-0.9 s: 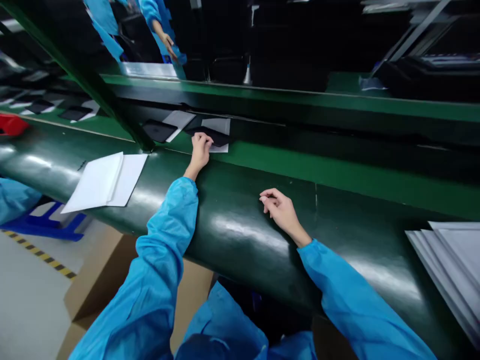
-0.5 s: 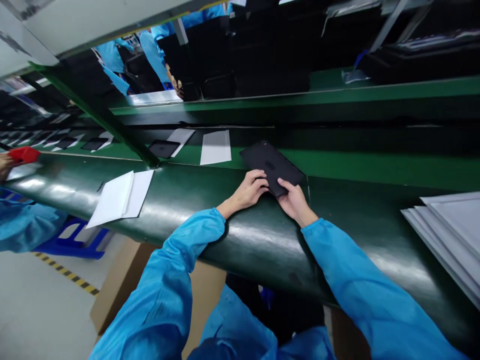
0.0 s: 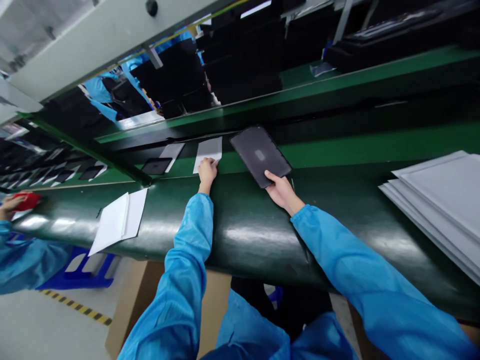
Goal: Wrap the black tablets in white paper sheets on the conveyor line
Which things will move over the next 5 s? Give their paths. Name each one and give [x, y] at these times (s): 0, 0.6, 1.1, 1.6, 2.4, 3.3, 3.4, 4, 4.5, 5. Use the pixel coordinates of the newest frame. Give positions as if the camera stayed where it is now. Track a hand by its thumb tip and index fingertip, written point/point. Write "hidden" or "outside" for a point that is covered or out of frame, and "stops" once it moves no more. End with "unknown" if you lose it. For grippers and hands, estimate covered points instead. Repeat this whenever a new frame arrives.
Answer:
black tablet: [260, 156] [260, 159] [262, 160] [258, 162] [250, 183] hidden hidden hidden hidden hidden
white paper sleeve: [209, 152] [212, 195] [217, 191] [203, 188] [194, 187] [226, 182] [229, 182] [251, 180] [265, 169] [359, 187]
black tablet: [156, 166] [156, 166] [156, 166] [156, 166] [156, 166] [156, 166] [156, 166] [156, 166] [178, 157] [232, 170]
white paper sleeve: [171, 154] [171, 154] [171, 154] [171, 154] [171, 154] [171, 154] [171, 154] [171, 154] [193, 145] [252, 153]
left hand: [216, 161]/[216, 163] [191, 183]/[188, 181] [242, 200]/[241, 199] [224, 187]/[226, 190] [215, 180]/[216, 184] [247, 194]/[247, 198] [246, 193]/[248, 196] [197, 170]/[190, 166] [186, 165]/[186, 162] [240, 183]/[239, 183]
right hand: [263, 172]/[267, 167] [271, 173]/[272, 167] [276, 173]/[276, 168] [275, 174]/[278, 171] [256, 190]/[264, 182] [242, 201]/[247, 192] [244, 198]/[249, 187] [268, 183]/[273, 176] [289, 169]/[295, 164] unknown

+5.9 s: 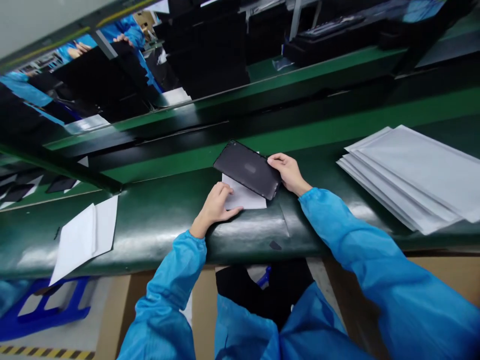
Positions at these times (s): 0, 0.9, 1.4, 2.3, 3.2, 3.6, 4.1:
black tablet: [247, 170] [251, 158] [248, 163] [240, 178] hidden hidden hidden
white paper sleeve: [244, 196] [246, 187] [194, 186] [183, 195] [220, 191] [248, 177] [436, 151]
left hand: [242, 205]/[232, 194] [237, 204]/[240, 201] [212, 185]/[213, 188] [208, 183]/[209, 187] [243, 198]/[242, 202] [213, 181]/[211, 177] [210, 180]/[210, 180]
right hand: [264, 162]/[266, 163] [265, 165]/[270, 164] [264, 167]/[268, 165] [251, 182]/[255, 170] [239, 199]/[236, 199] [256, 168]/[253, 173] [464, 170]/[476, 166]

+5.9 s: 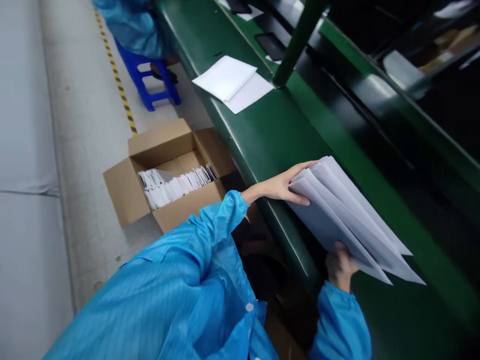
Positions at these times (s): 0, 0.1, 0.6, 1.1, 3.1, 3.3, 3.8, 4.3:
stack of white wrapped tablets: [349, 218] [327, 200] [293, 162] [276, 156] [171, 170] [165, 170] [165, 170] [178, 146]
left hand: [311, 206]/[324, 160] [297, 193]/[302, 149] [281, 158]/[289, 113] [262, 160]/[261, 129] [176, 163]/[180, 164] [182, 157]/[179, 158] [179, 170]/[178, 167] [215, 148]/[213, 147]
right hand: [335, 237]/[336, 222] [325, 225]/[334, 211] [293, 184]/[315, 176] [284, 178]/[302, 172] [246, 175]/[253, 146] [247, 177]/[252, 145] [242, 171]/[249, 152] [236, 166]/[238, 150]

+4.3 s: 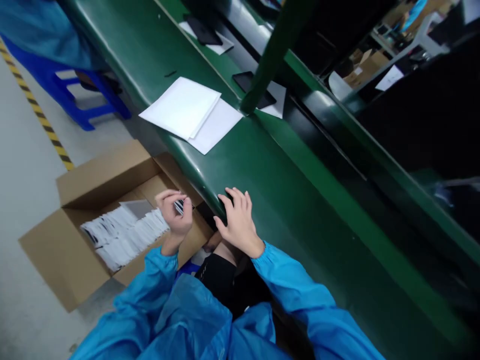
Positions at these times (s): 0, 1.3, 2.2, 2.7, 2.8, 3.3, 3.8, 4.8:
black tablet: [251, 88] [321, 148] [331, 231] [384, 263] [392, 261] [399, 264] [383, 261] [383, 267]
white paper sleeve: [275, 100] [343, 159] [332, 268] [318, 231] [296, 222] [300, 199] [310, 198] [314, 205]
left hand: [186, 199]/[183, 199] [308, 156]/[302, 157] [296, 250]/[294, 251] [293, 242]/[284, 238] [301, 231]/[289, 226] [311, 204]/[305, 206] [324, 206]/[310, 208] [329, 217]/[316, 219]
right hand: [216, 217]/[215, 197] [338, 202]/[331, 196] [340, 232]/[335, 235] [381, 261]/[381, 261] [390, 264]/[384, 262] [396, 271]/[383, 262] [395, 267]/[371, 256] [387, 272]/[366, 255]

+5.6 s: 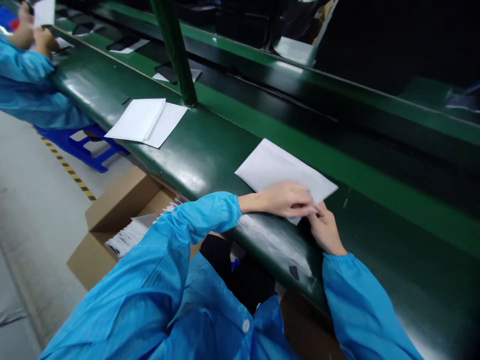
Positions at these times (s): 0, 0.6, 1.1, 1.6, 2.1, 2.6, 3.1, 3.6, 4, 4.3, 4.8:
white paper sleeve: [283, 174] [353, 212] hidden hidden hidden hidden hidden hidden hidden hidden hidden
left hand: [314, 211]/[299, 212] [257, 146]/[256, 150] [253, 146]/[254, 150] [235, 135]/[237, 138] [168, 132]/[154, 127] [160, 130]/[157, 130] [157, 128]/[153, 129] [146, 134]/[149, 126] [140, 134]/[144, 129] [130, 124]/[137, 111] [150, 138]/[147, 131]
right hand: [303, 207]/[297, 205] [369, 222]/[384, 246] unknown

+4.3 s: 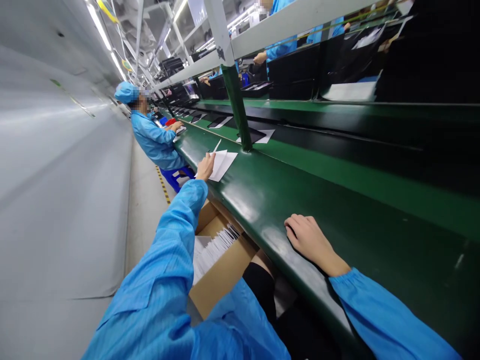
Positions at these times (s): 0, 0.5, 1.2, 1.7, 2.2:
left hand: [209, 165]/[214, 157] [218, 174]/[217, 169] [224, 174]/[222, 168] [222, 174]/[224, 169] [233, 167]/[231, 164]

